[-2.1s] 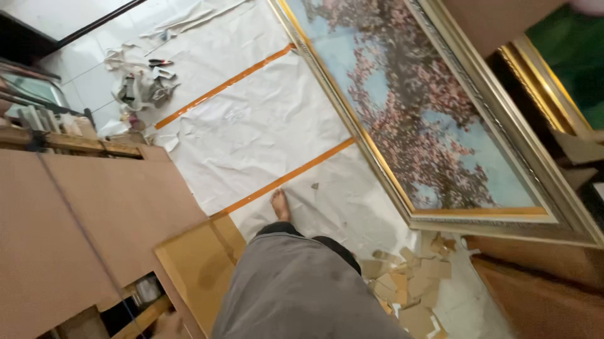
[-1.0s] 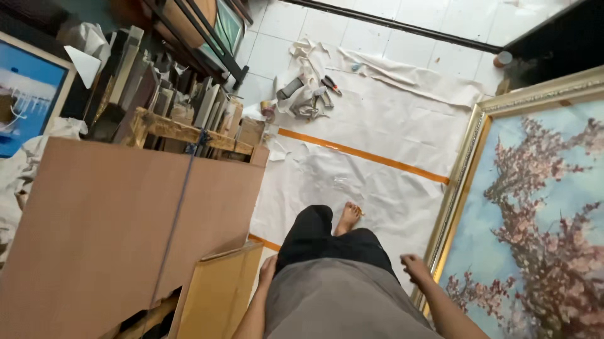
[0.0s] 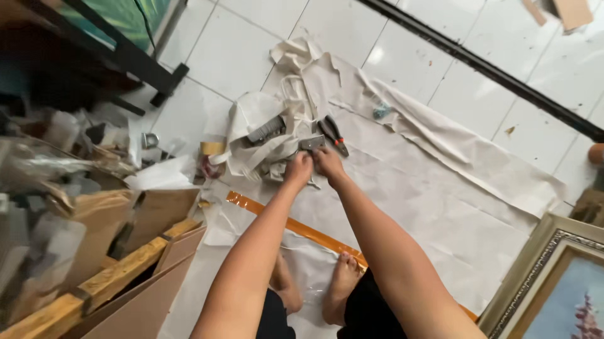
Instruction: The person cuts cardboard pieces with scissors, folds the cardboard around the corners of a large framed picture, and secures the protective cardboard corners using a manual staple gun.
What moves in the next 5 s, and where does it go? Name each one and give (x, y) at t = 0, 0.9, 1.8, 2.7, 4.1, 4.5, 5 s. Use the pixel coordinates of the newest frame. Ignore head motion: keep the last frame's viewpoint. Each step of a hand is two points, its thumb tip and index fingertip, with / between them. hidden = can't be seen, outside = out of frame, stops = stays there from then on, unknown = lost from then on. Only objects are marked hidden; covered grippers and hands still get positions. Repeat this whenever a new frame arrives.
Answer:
metal staple gun: (312, 145) (384, 151) hidden outside outside outside outside
left hand: (313, 158)/(311, 153) (358, 118)/(377, 146) unknown
right hand: (309, 149)/(311, 148) (393, 152)/(388, 150) unknown

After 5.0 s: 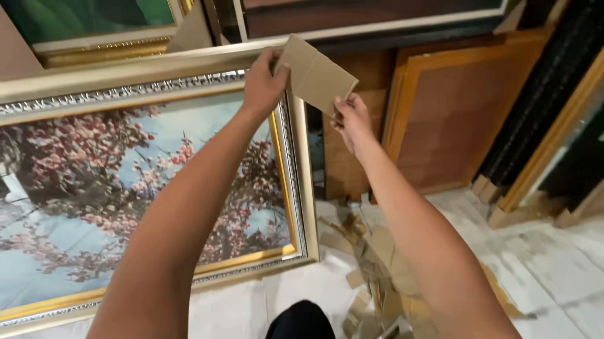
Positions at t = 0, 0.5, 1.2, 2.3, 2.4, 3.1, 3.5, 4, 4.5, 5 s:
creased brown cardboard piece: (316, 75) (293, 54) (294, 52) (280, 51) (282, 51) (284, 58) (297, 59) (335, 228) (364, 320) (373, 310)
left hand: (291, 61)/(292, 55) (285, 65)/(263, 44) (287, 66)/(269, 57) (288, 67)/(276, 55) (295, 69)/(280, 56) (290, 76)/(282, 68) (287, 69)/(277, 52) (342, 234)/(340, 236) (369, 333)/(358, 328) (376, 320)/(368, 317)
right hand: (335, 102)/(337, 100) (311, 73)/(316, 75) (296, 92)/(304, 79) (289, 67)/(294, 55) (287, 67)/(294, 56) (302, 67)/(303, 66) (342, 132)/(331, 137) (360, 234)/(358, 238) (389, 323)/(390, 328) outside

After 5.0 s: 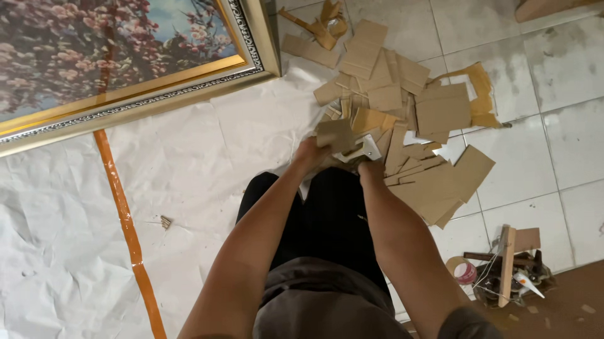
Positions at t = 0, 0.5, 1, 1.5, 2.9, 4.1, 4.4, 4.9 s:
metal staple gun: (363, 151) (353, 86) outside hidden hidden hidden hidden hidden
creased brown cardboard piece: (335, 136) (305, 74) outside hidden hidden hidden hidden hidden
large gold-framed blossom picture: (109, 52) (109, 52) (109, 52) (109, 52) outside outside outside outside
left hand: (337, 147)/(330, 141) (301, 85)/(295, 74) outside unknown
right hand: (362, 163)/(372, 174) (351, 100)/(351, 94) outside unknown

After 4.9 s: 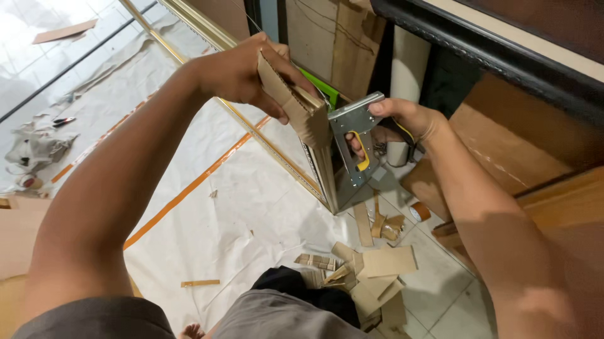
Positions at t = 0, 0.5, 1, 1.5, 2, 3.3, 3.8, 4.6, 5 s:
metal staple gun: (357, 137) (345, 133) (330, 140) (335, 138) (323, 125) (365, 77) (381, 69) (420, 40) (418, 37)
creased brown cardboard piece: (300, 105) (293, 115) (276, 134) (277, 130) (282, 136) (302, 97) (325, 75) (365, 44) (364, 45)
large gold-framed blossom picture: (236, 99) (244, 111) (280, 158) (267, 143) (251, 130) (251, 111) (210, 70) (201, 54) (220, 61)
left hand: (287, 131)/(316, 100) (283, 139)/(307, 111) (265, 149)/(290, 122) (270, 150)/(295, 124) (270, 152)/(292, 123) (295, 122)/(290, 94) (312, 92)/(316, 72) (368, 52)/(341, 14) (358, 41)/(350, 27)
right hand: (374, 117)/(348, 137) (359, 118)/(335, 139) (336, 130)/(319, 140) (353, 143)/(326, 137) (336, 121)/(308, 133) (353, 108)/(350, 89) (368, 78)/(368, 78) (394, 47)/(399, 57) (392, 45)/(402, 53)

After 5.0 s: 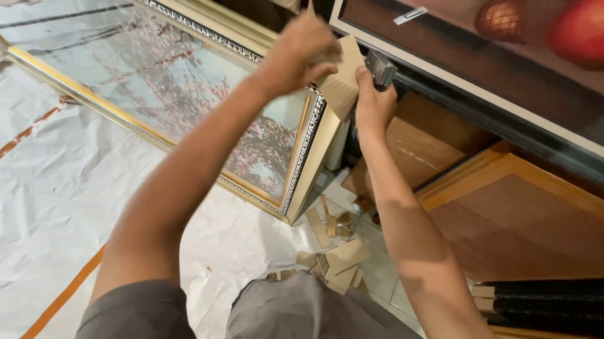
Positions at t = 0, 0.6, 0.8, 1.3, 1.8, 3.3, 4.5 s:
metal staple gun: (379, 69) (378, 74) (378, 79) (361, 116) (329, 126) (293, 150) (279, 145)
creased brown cardboard piece: (343, 75) (347, 97) (347, 99) (330, 130) (330, 150) (300, 183) (303, 188)
large gold-framed blossom picture: (179, 89) (167, 91) (172, 94) (176, 110) (203, 127) (203, 158) (202, 162)
left hand: (350, 75)/(341, 63) (355, 79)/(345, 77) (356, 71)/(342, 77) (323, 106)/(311, 110) (320, 129)/(309, 133) (290, 184)/(267, 159) (289, 193)/(259, 157)
right hand: (364, 75)/(364, 80) (362, 76)/(360, 84) (360, 90)/(363, 88) (381, 92)/(343, 104) (335, 103)/(321, 132) (312, 135)/(281, 157) (287, 134)/(273, 152)

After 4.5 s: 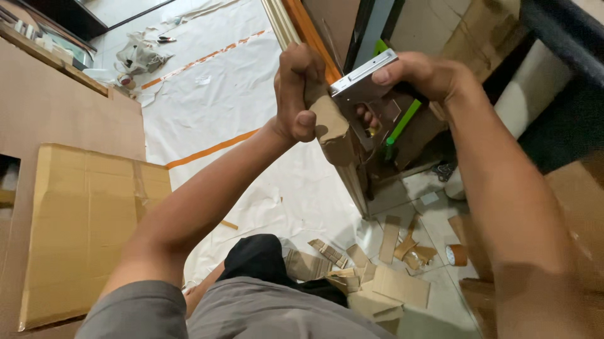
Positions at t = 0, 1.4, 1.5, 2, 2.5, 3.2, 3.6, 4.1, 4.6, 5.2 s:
metal staple gun: (366, 99) (532, 49) (554, 50) outside (452, 217) (363, 303) (351, 290) (344, 261) (326, 240) (346, 250)
creased brown cardboard piece: (331, 127) (452, 97) (469, 99) (512, 88) (441, 108) hidden hidden hidden hidden hidden
large gold-framed blossom picture: (302, 89) (320, 45) (324, 45) (337, 44) (289, 63) stops
ribbed brown cardboard piece: (306, 266) (306, 266) (306, 266) (306, 266) (306, 266) (306, 266) (306, 266) (306, 266) (304, 271) (340, 274)
left hand: (308, 118)/(315, 80) (484, 51)/(462, 57) (517, 43)/(496, 51) (559, 32)/(533, 45) (409, 152)/(436, 118) (359, 299)/(368, 294) (357, 298)/(365, 278) (342, 259)/(352, 257) (326, 235)/(328, 236) (346, 248)/(350, 242)
right hand: (377, 88)/(359, 106) (499, 89)/(516, 72) (511, 85)/(515, 72) (565, 87)/(559, 82) (438, 201)/(447, 210) (374, 312)/(367, 304) (338, 317)/(334, 317) (330, 269)/(337, 268) (312, 267)/(345, 262) (360, 291)/(362, 294)

